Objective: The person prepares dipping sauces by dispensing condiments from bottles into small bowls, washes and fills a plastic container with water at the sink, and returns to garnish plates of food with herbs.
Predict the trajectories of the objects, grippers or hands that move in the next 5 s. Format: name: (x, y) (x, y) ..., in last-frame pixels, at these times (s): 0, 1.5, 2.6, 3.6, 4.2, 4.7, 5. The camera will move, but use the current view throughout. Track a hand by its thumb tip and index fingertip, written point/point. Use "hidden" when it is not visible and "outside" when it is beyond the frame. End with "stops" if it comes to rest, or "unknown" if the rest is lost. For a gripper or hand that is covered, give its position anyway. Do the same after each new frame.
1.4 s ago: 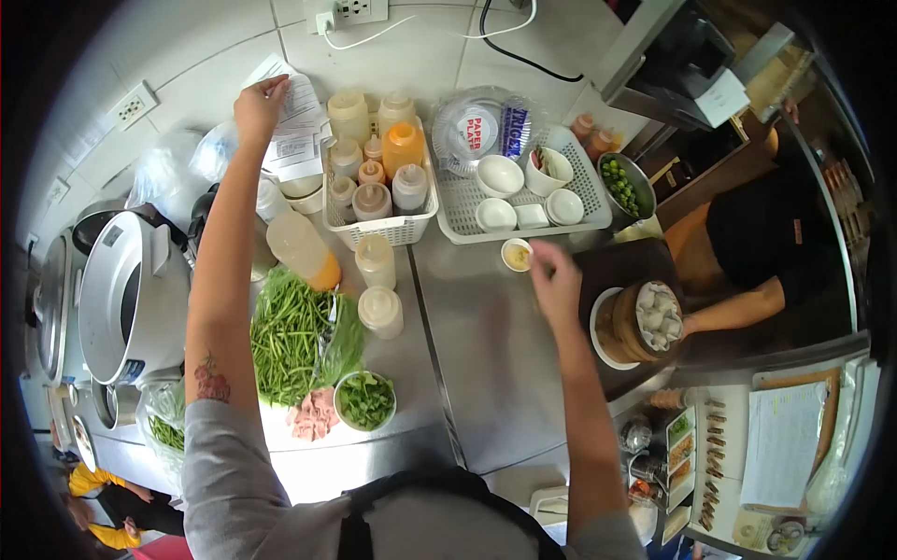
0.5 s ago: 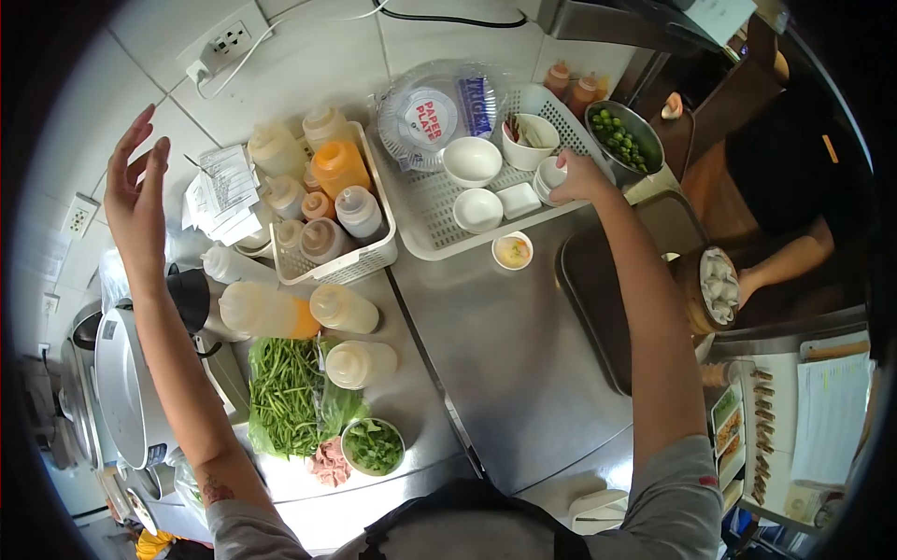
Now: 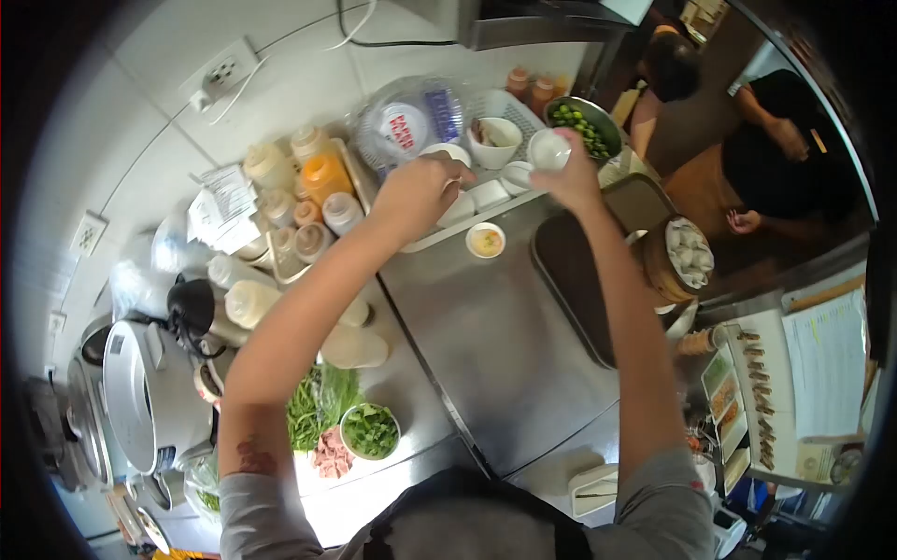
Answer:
small white sauce bowl: (548, 150) (506, 353) stops
small white sauce bowl: (519, 176) (516, 175) (468, 319) stops
pinch of shredded ginger: hidden hidden hidden (743, 478) (765, 483) (781, 486) (791, 447)
left hand: (448, 196)/(465, 177) (358, 372)/(299, 307) (329, 327)/(249, 299) (310, 337)/(247, 321) (333, 367)/(261, 341) (316, 398)/(259, 377) (290, 436)/(250, 420)
right hand: (535, 177)/(555, 138) (520, 189)/(524, 184) (637, 460)/(645, 443) (744, 480)/(746, 481) (769, 483)/(768, 485) (787, 494)/(788, 489) (802, 455)/(805, 438)

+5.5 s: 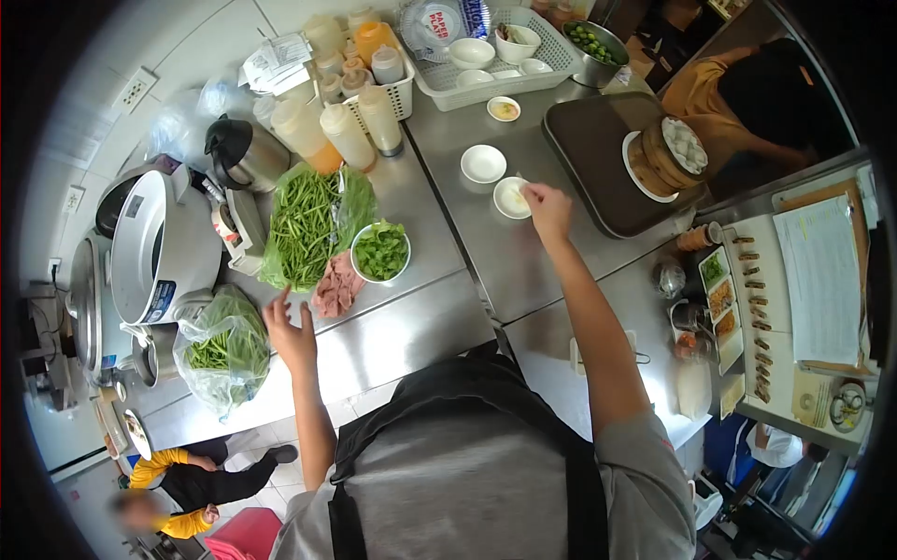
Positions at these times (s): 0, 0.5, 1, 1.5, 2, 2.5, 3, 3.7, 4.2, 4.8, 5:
pinch of shredded ginger: hidden hidden hidden hidden (740, 399) (749, 402) (671, 175) (485, 164) stops
left hand: (303, 306)/(289, 287) (332, 307)/(323, 302) (325, 304)/(312, 292) (353, 306)/(339, 296) (335, 303)/(321, 295) (345, 311)/(321, 292) (339, 307)/(325, 303) (334, 305)/(317, 294) (342, 307)/(336, 297) (339, 301)/(323, 289) (338, 302)/(328, 291)
right hand: (526, 186)/(528, 184) (543, 205)/(539, 202) (737, 399)/(743, 395) (733, 403)/(736, 400) (744, 397)/(744, 400) (757, 405)/(755, 408) (692, 193)/(685, 179) (488, 162)/(488, 159) (490, 164)/(495, 166) (491, 160)/(488, 150) (422, 163)/(413, 156)

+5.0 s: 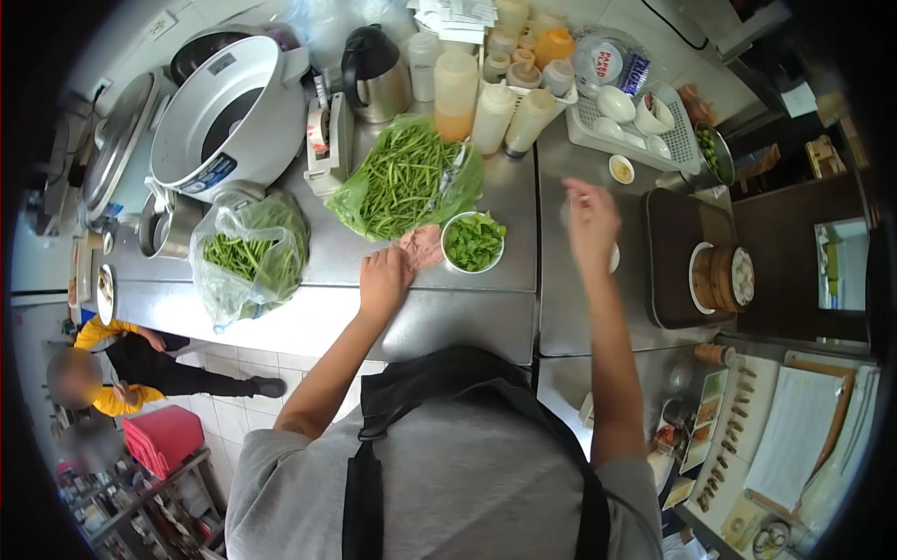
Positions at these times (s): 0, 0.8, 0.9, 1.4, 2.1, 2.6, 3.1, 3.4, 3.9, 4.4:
pink cloth: (421, 248) (324, 274) (330, 274) (330, 266) stops
squeeze bottle of black vinegar: (502, 43) (502, 43) (502, 43) (502, 38) (642, 72) (634, 234) (647, 240) stops
left hand: (406, 268)/(401, 253) (308, 278)/(308, 266) (324, 277)/(320, 261) (334, 270)/(330, 254) stops
right hand: (573, 194)/(569, 183) (378, 236)/(362, 196) (426, 126)/(428, 101) (491, 51)/(518, 43) (680, 53)/(659, 51) (624, 250)/(637, 224) (635, 242)/(631, 221) (640, 234)/(633, 217) (638, 223)/(633, 215) (638, 221)/(634, 217)

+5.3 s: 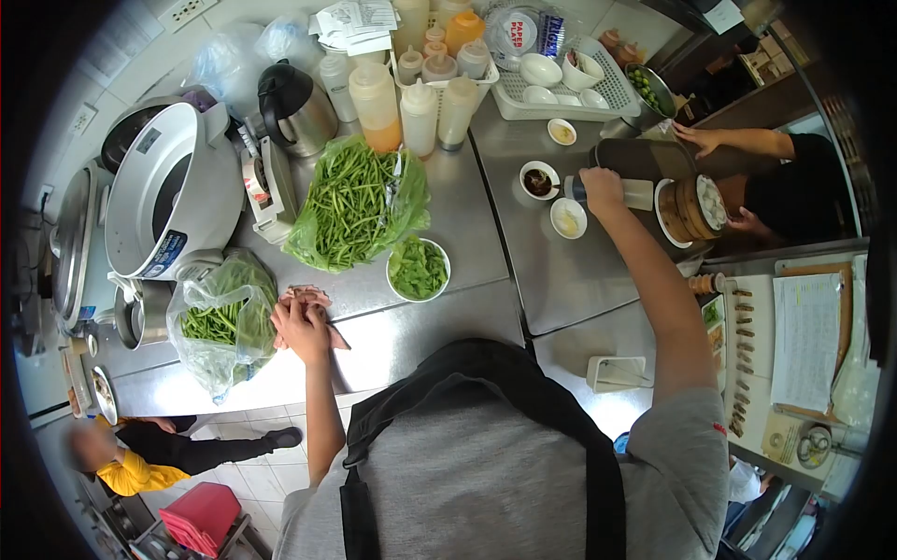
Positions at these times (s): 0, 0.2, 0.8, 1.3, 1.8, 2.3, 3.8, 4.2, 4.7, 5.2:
squeeze bottle of black vinegar: (608, 190) (609, 191) (612, 211) (603, 218) (623, 251) (627, 237) (627, 240) (629, 242) (625, 255) (614, 258)
left hand: (309, 309)/(305, 302) (309, 309)/(305, 303) (310, 308)/(306, 302) (309, 309)/(307, 303) (312, 309)/(307, 301) (309, 310)/(306, 303) (308, 309)/(305, 305) (310, 310)/(305, 304) (509, 269)/(501, 229) (543, 202)/(517, 182)
right hand: (591, 183)/(587, 181) (592, 182)/(588, 178) (599, 204)/(592, 183) (591, 233)/(607, 205) (610, 252)/(609, 233) (613, 229)/(609, 226) (618, 252)/(612, 229) (619, 252)/(613, 230) (618, 246)/(614, 235) (608, 265)/(611, 235)

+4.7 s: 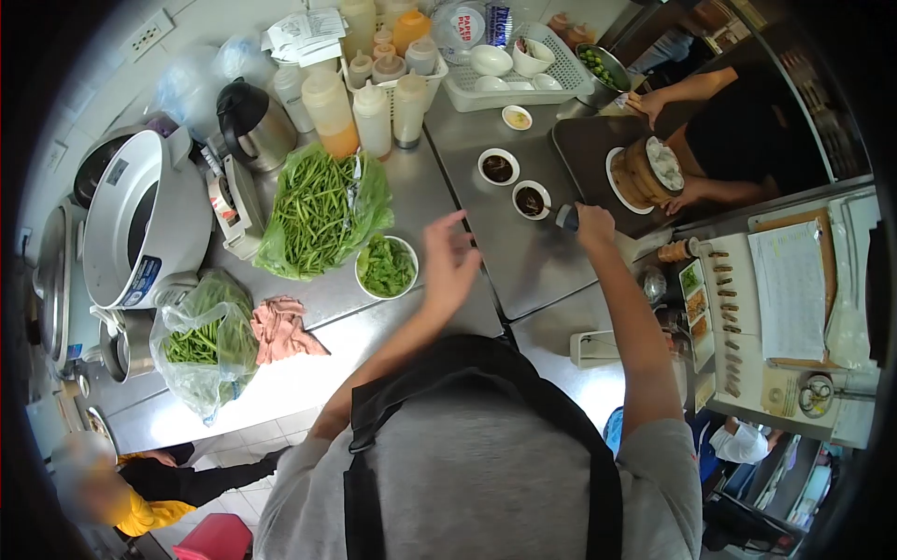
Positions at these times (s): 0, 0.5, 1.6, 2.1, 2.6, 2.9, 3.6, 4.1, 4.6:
small white sauce bowl: (531, 200) (531, 200) (556, 194) (592, 141) stops
small white sauce bowl: (498, 167) (499, 168) (537, 162) stops
squeeze bottle of black vinegar: (593, 230) (581, 234) (653, 280) (630, 164) outside (364, 44) (357, 49) stops
left hand: (473, 253)/(461, 215) (503, 186)/(476, 171) (540, 180)/(530, 167) (514, 260)/(525, 241) (264, 350)/(256, 328) (278, 326)/(277, 305) (387, 303)/(391, 286) (479, 323)/(496, 310) (400, 282)/(404, 266)
right hand: (584, 221)/(579, 211) (576, 241)/(576, 211) (636, 269)/(665, 256) (616, 153)/(648, 116) (350, 5)/outside (355, 57)/(367, 30) (570, 166)/(559, 181) (575, 210)/(566, 201) (469, 85)/(481, 86)

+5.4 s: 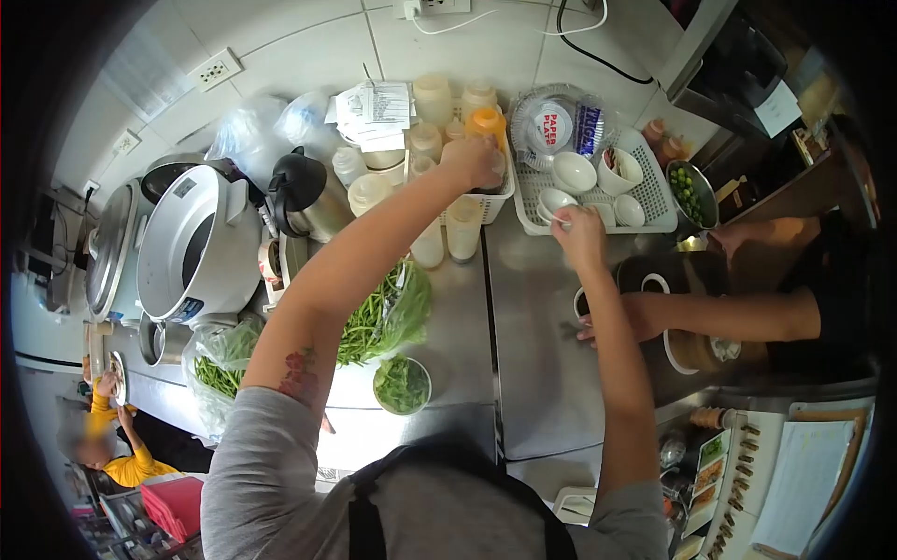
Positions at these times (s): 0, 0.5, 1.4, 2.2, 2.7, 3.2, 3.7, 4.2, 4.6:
small white sauce bowl: (558, 207) (534, 267) (520, 290) stops
squeeze bottle of dark soy sauce: (489, 168) (486, 157) (579, 312) (583, 308) (582, 317) (519, 174) (486, 170) stops
squeeze bottle of clear liquid: (428, 244) (428, 244) (428, 244) (428, 244) (428, 244) (428, 244) (428, 244) (423, 226) (479, 258)
nearly empty translucent squeeze bottle: (464, 228) (464, 228) (464, 228) (464, 228) (464, 228) (464, 228) (464, 228) (532, 255) (594, 322)
left hand: (497, 183)/(489, 147) (498, 172)/(494, 136) (387, 426)/(393, 399) (393, 414)/(401, 393) (394, 409)/(401, 389) (389, 374)/(398, 353) (371, 351)/(376, 334) (439, 260)/(397, 217) (469, 275)/(492, 247)
right hand: (557, 218)/(562, 214) (524, 287)/(530, 282) (584, 330)/(584, 310) (590, 309)/(590, 310) (583, 329)/(584, 313) (484, 191)/(511, 155) (499, 222)/(508, 197) (501, 260)/(543, 234) (582, 329)/(593, 298)

